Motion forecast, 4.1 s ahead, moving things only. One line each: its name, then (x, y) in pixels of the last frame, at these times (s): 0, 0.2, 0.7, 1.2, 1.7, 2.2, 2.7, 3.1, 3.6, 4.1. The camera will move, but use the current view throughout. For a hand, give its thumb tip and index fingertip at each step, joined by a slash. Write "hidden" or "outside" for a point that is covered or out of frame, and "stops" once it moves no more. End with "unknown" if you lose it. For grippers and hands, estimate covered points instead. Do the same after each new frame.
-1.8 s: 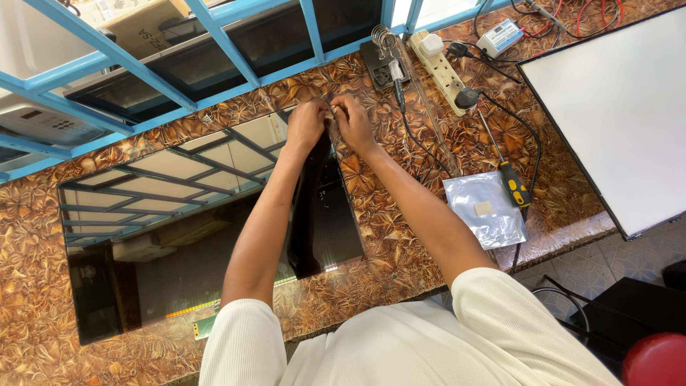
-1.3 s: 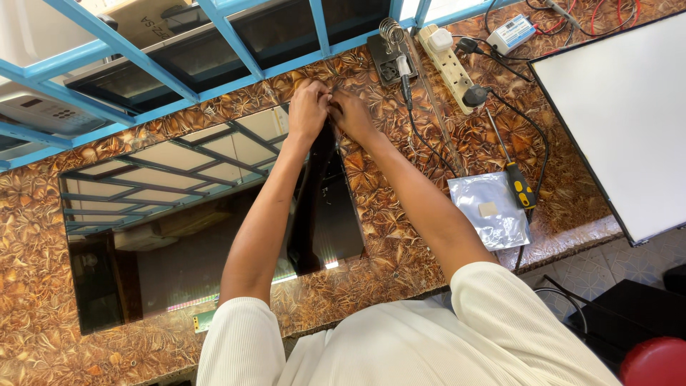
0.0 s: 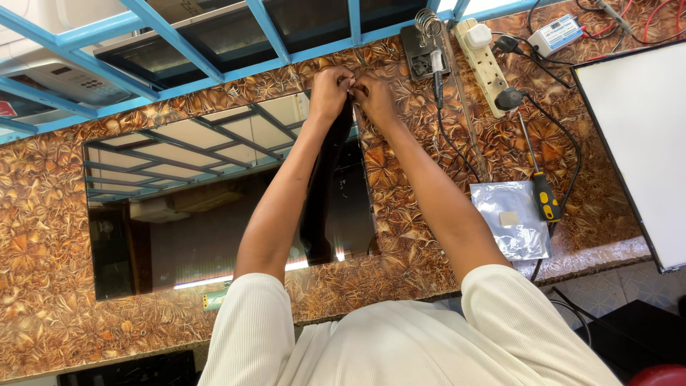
left hand: (349, 80)/(354, 82) (347, 78)/(350, 79) (351, 83)/(353, 78) (349, 82)/(347, 80) (345, 82)/(345, 74) (346, 72)/(343, 72) (339, 66)/(339, 65) (349, 82)/(352, 78) (352, 86)/(353, 85) (351, 69)/(351, 69)
right hand: (356, 90)/(352, 91) (352, 84)/(355, 87) (359, 77)/(358, 75) (358, 82)/(356, 72) (347, 82)/(348, 83) (347, 89)/(348, 82) (351, 87)/(350, 83) (361, 83)/(358, 66) (357, 71)/(356, 67) (363, 66)/(363, 64)

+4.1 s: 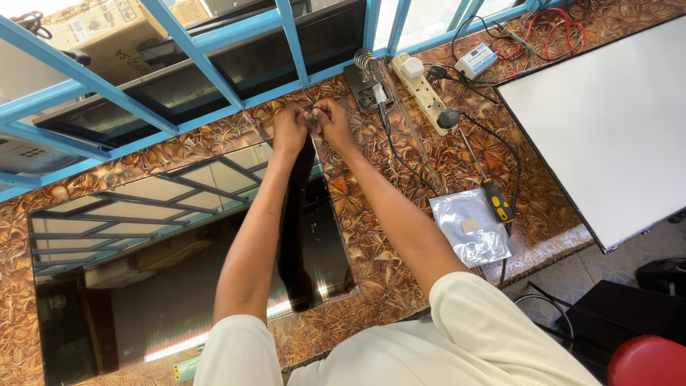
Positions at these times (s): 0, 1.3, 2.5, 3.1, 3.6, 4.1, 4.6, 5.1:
left hand: (304, 113)/(304, 113) (313, 270)/(318, 266) (330, 268)/(337, 267) (334, 267)/(339, 266) (333, 267)/(339, 265) (334, 260)/(340, 259) (324, 158)/(326, 162) (308, 129)/(297, 128)
right hand: (315, 110)/(314, 108) (363, 142)/(364, 146) (400, 174)/(402, 180) (408, 167)/(402, 159) (383, 156)/(379, 154) (399, 153)/(389, 149) (337, 142)/(333, 141) (320, 132)/(310, 129)

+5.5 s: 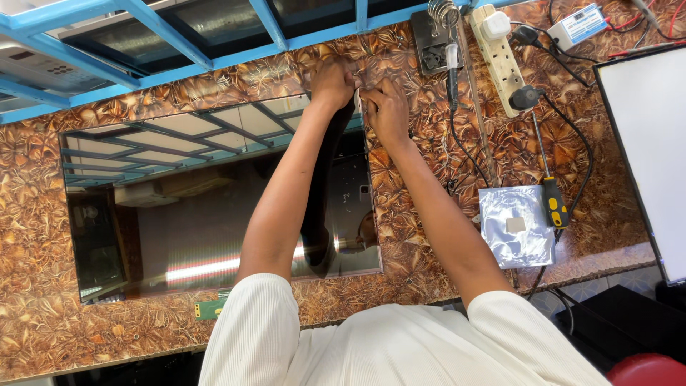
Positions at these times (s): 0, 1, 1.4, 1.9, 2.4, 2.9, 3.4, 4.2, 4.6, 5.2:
left hand: (346, 73)/(346, 67) (361, 82)/(351, 75) (358, 87)/(356, 69) (358, 86)/(363, 76) (355, 85)/(360, 84) (359, 81)/(362, 79) (356, 75)/(348, 82) (346, 76)/(349, 79) (363, 80)/(355, 76) (357, 80)/(351, 77)

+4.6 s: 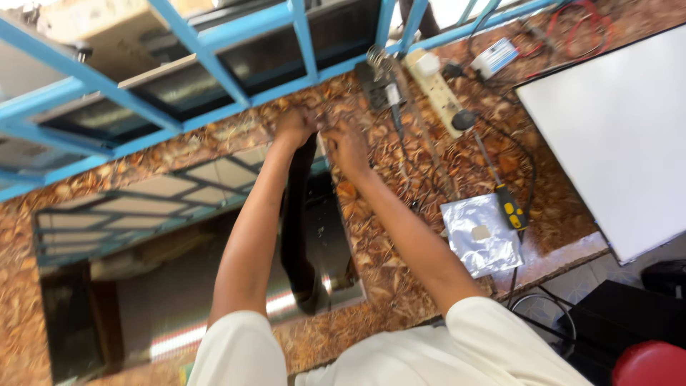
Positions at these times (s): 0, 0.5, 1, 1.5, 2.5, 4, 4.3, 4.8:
left hand: (318, 130)/(310, 127) (313, 131)/(307, 129) (314, 132)/(308, 131) (300, 128)/(303, 127) (310, 131)/(304, 128) (317, 133)/(316, 127) (314, 133)/(316, 128) (314, 139)/(309, 135)

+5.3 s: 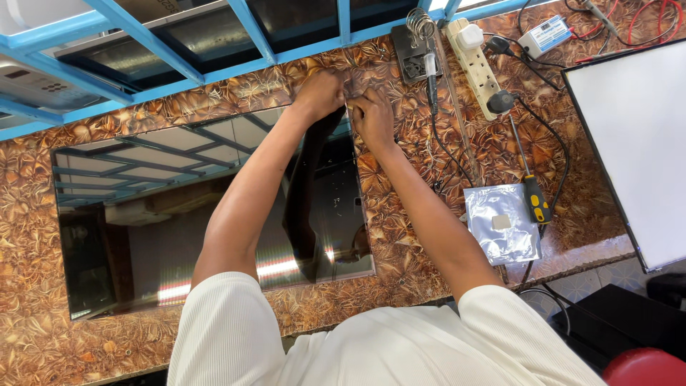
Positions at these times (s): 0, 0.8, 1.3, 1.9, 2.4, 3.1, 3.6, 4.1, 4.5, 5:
left hand: (334, 95)/(334, 96) (339, 94)/(337, 94) (341, 94)/(342, 89) (339, 93)/(338, 93) (337, 84)/(336, 84) (328, 93)/(331, 96) (322, 89)/(326, 90) (323, 84)/(324, 85) (326, 85)/(325, 76) (331, 90)/(330, 88)
right hand: (358, 105)/(348, 102) (340, 98)/(341, 93) (340, 89)/(341, 87) (338, 89)/(338, 89) (335, 96)/(336, 93) (337, 83)/(341, 87) (339, 80)/(335, 75) (333, 90)/(336, 96) (331, 83)/(332, 82) (346, 76)/(347, 73)

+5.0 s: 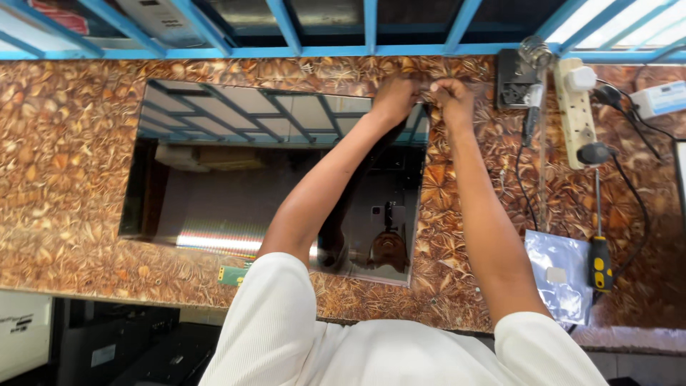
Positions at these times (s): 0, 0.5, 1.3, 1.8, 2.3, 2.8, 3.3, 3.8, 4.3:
thin clear tape strip: (426, 90) (411, 93) (408, 87) (400, 89) (399, 89) (391, 87) (389, 86) (379, 80) (374, 83)
left hand: (418, 95)/(417, 93) (409, 84)/(404, 90) (402, 94)/(404, 96) (396, 81)/(394, 85) (389, 91)/(397, 91) (388, 75)/(385, 82) (378, 92)/(388, 93) (375, 71)/(380, 72) (360, 81)/(361, 90)
right hand: (434, 85)/(437, 84) (420, 96)/(413, 91) (409, 80)/(410, 82) (410, 94)/(401, 95) (403, 83)/(405, 88) (397, 92)/(390, 94) (388, 73)/(389, 75) (383, 88)/(382, 97) (379, 68)/(377, 63)

